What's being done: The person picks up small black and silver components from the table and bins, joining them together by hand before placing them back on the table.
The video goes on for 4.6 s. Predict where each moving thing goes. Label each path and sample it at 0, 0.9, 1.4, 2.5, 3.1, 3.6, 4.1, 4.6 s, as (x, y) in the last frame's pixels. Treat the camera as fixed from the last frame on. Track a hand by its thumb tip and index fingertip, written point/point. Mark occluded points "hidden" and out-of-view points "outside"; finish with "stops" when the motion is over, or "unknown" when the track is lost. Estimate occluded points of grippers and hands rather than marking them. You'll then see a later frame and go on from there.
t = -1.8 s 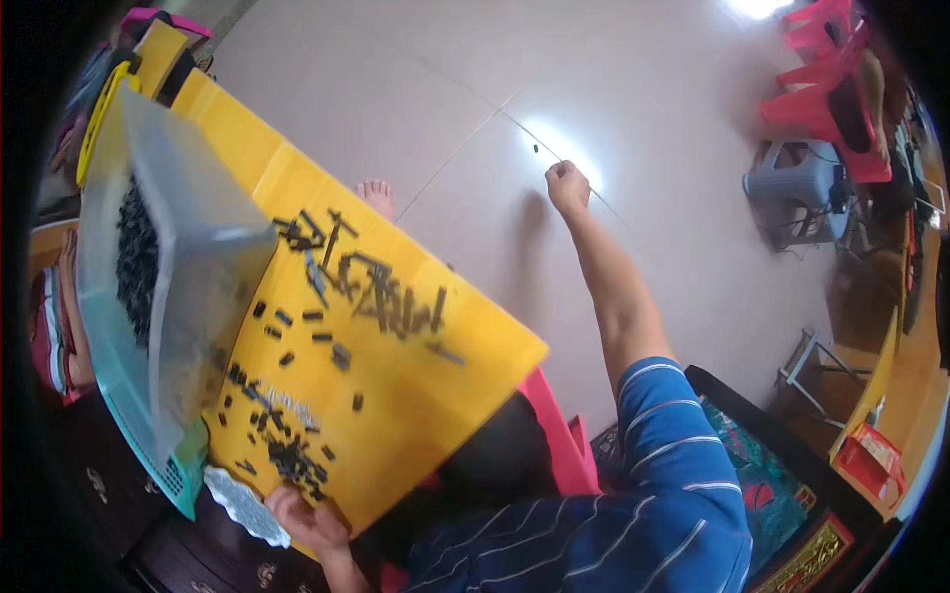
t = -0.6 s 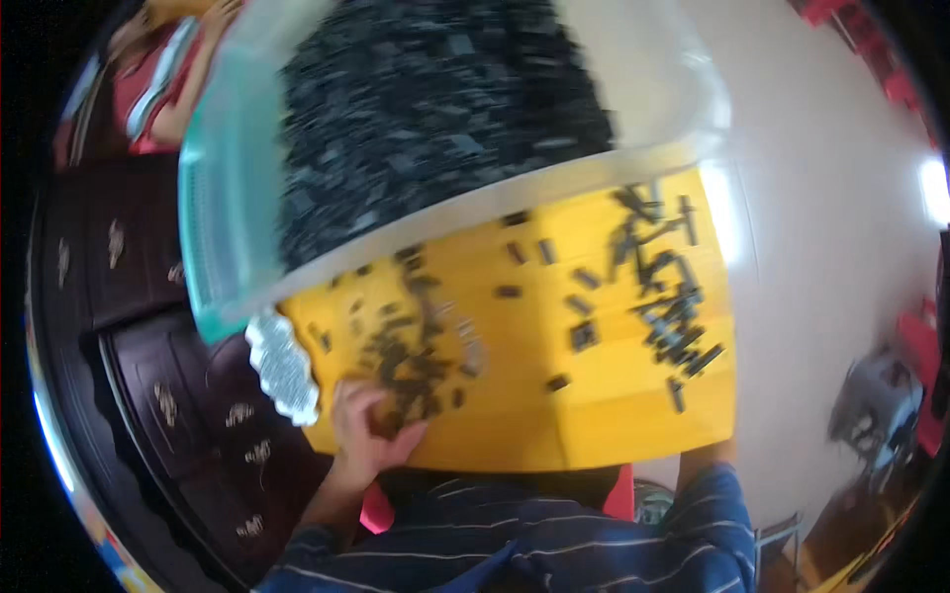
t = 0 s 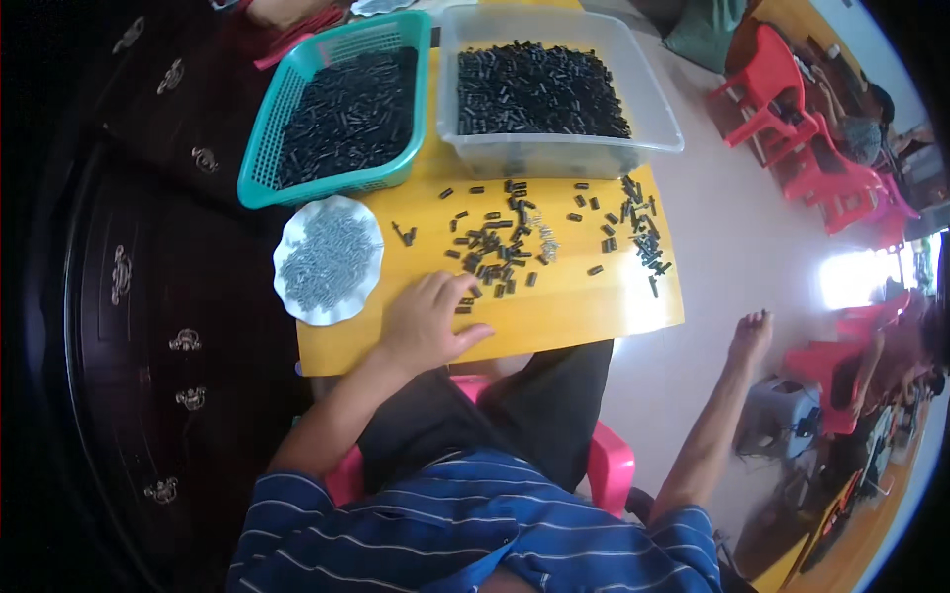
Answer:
small black plastic clip half: (463, 310) (463, 310) (463, 310) (465, 308) (533, 350) (541, 342) (539, 345) (544, 371)
left hand: (485, 325)/(470, 276) (454, 318)/(442, 286) (452, 315)/(443, 286) (463, 311)/(458, 303) (526, 344)/(528, 329) (542, 274)/(543, 242) (548, 289)/(556, 260) (620, 337)/(643, 318)
right hand: (768, 309)/(760, 310) (570, 84)/(574, 77) (575, 98)/(574, 87) (502, 358)/(501, 351) (545, 339)/(532, 339) (553, 335)/(541, 333) (551, 338)/(539, 336) (552, 365)/(548, 365)

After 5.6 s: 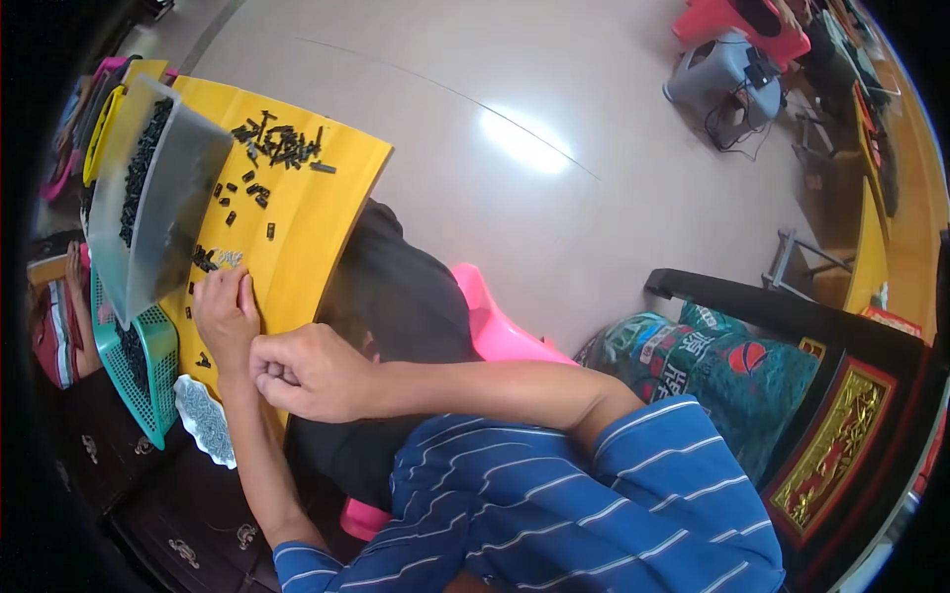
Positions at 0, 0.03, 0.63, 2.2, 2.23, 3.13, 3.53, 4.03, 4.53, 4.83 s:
left hand: (245, 274)/(243, 265) (245, 274)/(242, 265) (275, 317)/(264, 298) (430, 372)/(428, 366) (433, 377)/(431, 370) (307, 393)/(281, 383) (280, 417)/(261, 415) (272, 401)/(266, 399) (266, 385)/(263, 385) (272, 387)/(268, 386)
right hand: (269, 374)/(270, 370) (269, 373)/(271, 369) (237, 268)/(251, 284) (564, 260)/(572, 258) (561, 265)/(569, 263) (315, 338)/(328, 335) (277, 391)/(285, 408) (282, 354)/(296, 371) (286, 357)/(277, 351) (286, 372)/(283, 369)

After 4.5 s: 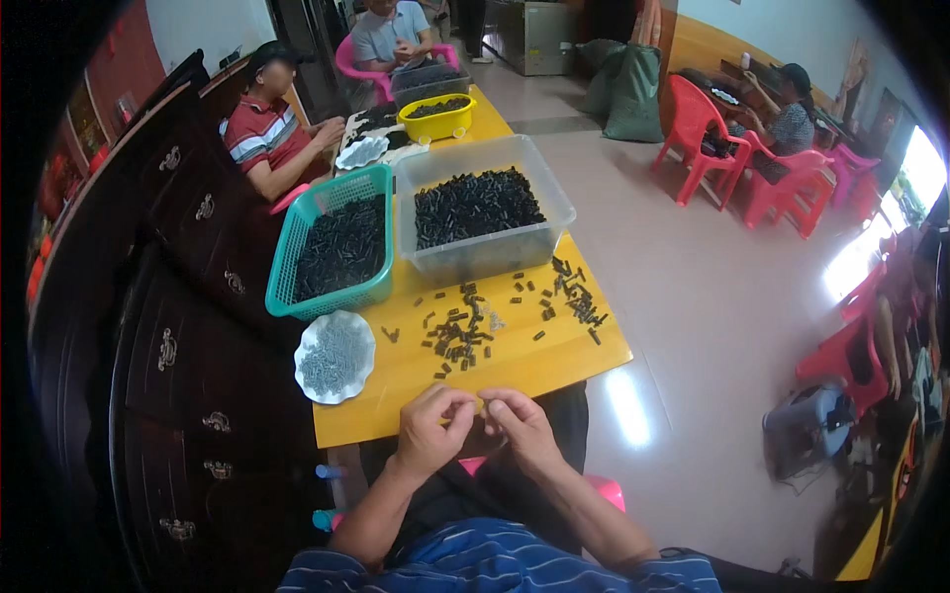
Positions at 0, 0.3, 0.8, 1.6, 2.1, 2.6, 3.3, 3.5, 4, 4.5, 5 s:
small black plastic clip half: (425, 323) (425, 323) (425, 323) (425, 323) (425, 323) (425, 323) (425, 323) (425, 323) (431, 347) (439, 373) (449, 403)
left hand: (469, 399)/(468, 397) (465, 404)/(464, 401) (468, 407)/(468, 405) (457, 412)/(460, 402) (432, 372)/(432, 362) (444, 354)/(445, 349) (404, 339)/(406, 331) (385, 325)/(386, 318) (420, 315)/(420, 306) (398, 317)/(401, 307) (442, 405)/(443, 396)
right hand: (493, 400)/(481, 391) (487, 407)/(482, 403) (484, 412)/(482, 412) (481, 417)/(476, 413) (486, 410)/(480, 408) (488, 407)/(483, 406) (490, 407)/(485, 405) (492, 406)/(488, 404) (492, 406)/(488, 404) (490, 408)/(484, 406) (481, 416)/(477, 412)

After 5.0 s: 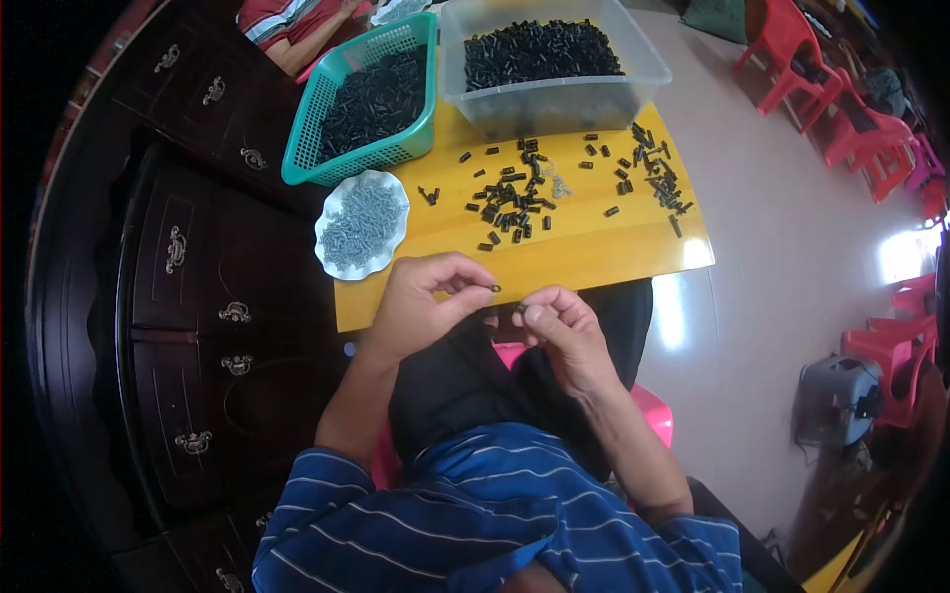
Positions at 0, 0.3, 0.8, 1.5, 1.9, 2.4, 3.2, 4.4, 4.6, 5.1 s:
small black plastic clip half: (494, 288) (510, 308) (511, 315) (527, 297) (525, 303) (536, 308) hidden hidden hidden hidden
small black plastic clip half: (485, 246) (485, 246) (485, 246) (485, 246) (485, 246) (485, 246) (485, 246) hidden hidden (544, 287)
left hand: (485, 289)/(487, 277) (499, 304)/(502, 294) (501, 313)/(508, 301) (523, 303)/(531, 270) (527, 308)/(530, 286) (535, 310)/(544, 284) (391, 165)/(393, 133) (510, 220)/(514, 209) (513, 222)/(514, 212) (534, 284)/(538, 275)
right hand: (532, 306)/(528, 300) (529, 310)/(526, 303) (524, 315)/(523, 308) (542, 297)/(523, 291) (547, 294)/(526, 293) (548, 300)/(528, 301) (514, 322)/(499, 317) (503, 330)/(490, 324) (506, 326)/(493, 322) (548, 286)/(536, 285)

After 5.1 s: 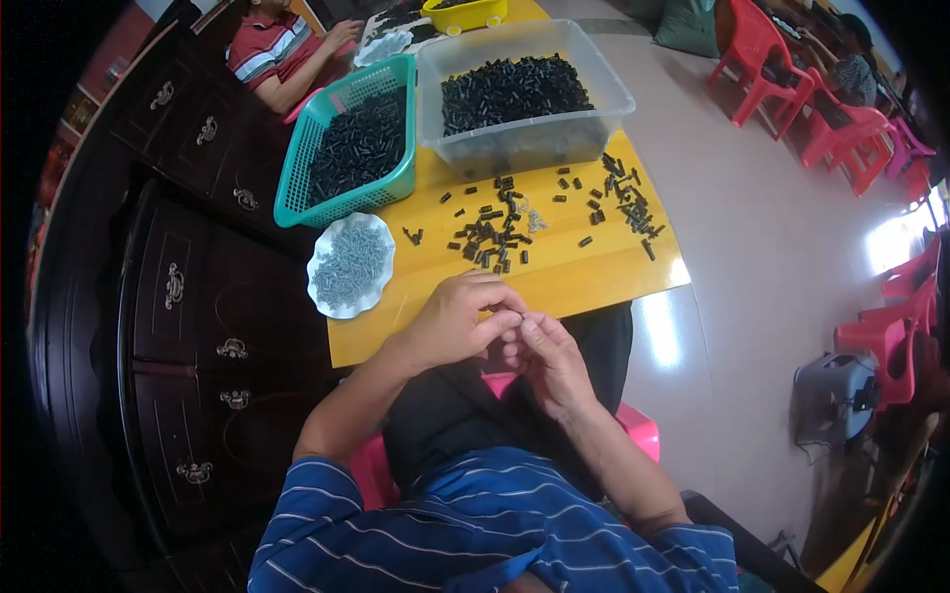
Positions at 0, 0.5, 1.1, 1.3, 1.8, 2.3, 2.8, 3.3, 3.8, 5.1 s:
left hand: (513, 316)/(515, 307) (531, 244)/(531, 235) (533, 239)/(531, 231) (536, 237)/(535, 231) (539, 234)/(532, 232) (532, 252)/(529, 249) (511, 314)/(516, 304) (517, 330)/(523, 318) (519, 321)/(519, 313) (510, 298)/(511, 297)

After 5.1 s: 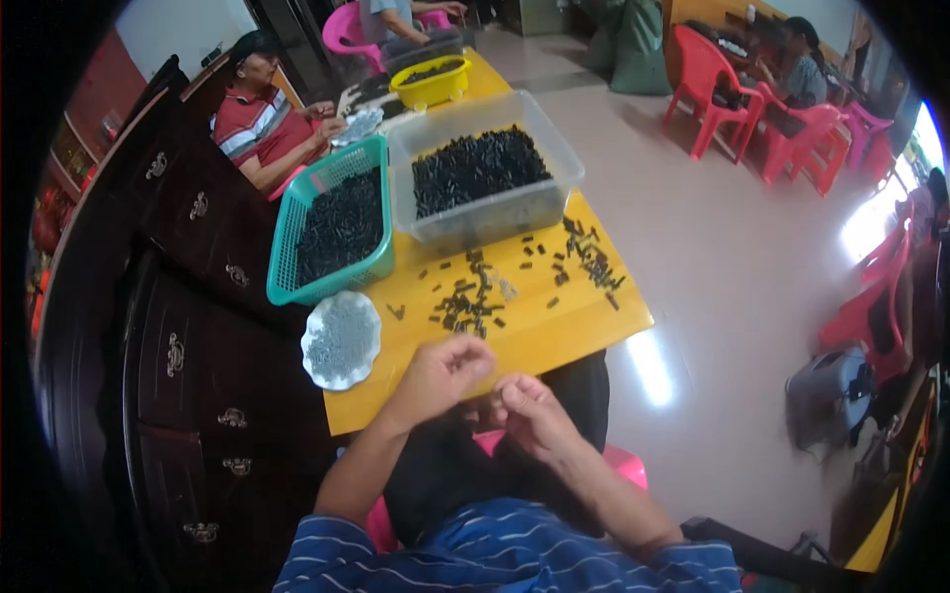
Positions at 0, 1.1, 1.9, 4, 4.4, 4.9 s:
small black plastic clip half: (500, 388) (496, 383) (491, 386) (464, 391) (472, 385) (485, 380)
left hand: (488, 361)/(489, 360) (499, 301)/(495, 300) (480, 383)/(479, 372) (468, 389)/(473, 368) (467, 393)/(480, 365) (497, 389)/(503, 360)
right hand: (512, 383)/(501, 384) (508, 377)/(499, 377) (505, 381)/(499, 379) (483, 388)/(475, 385) (479, 386)/(471, 392) (498, 370)/(489, 378)

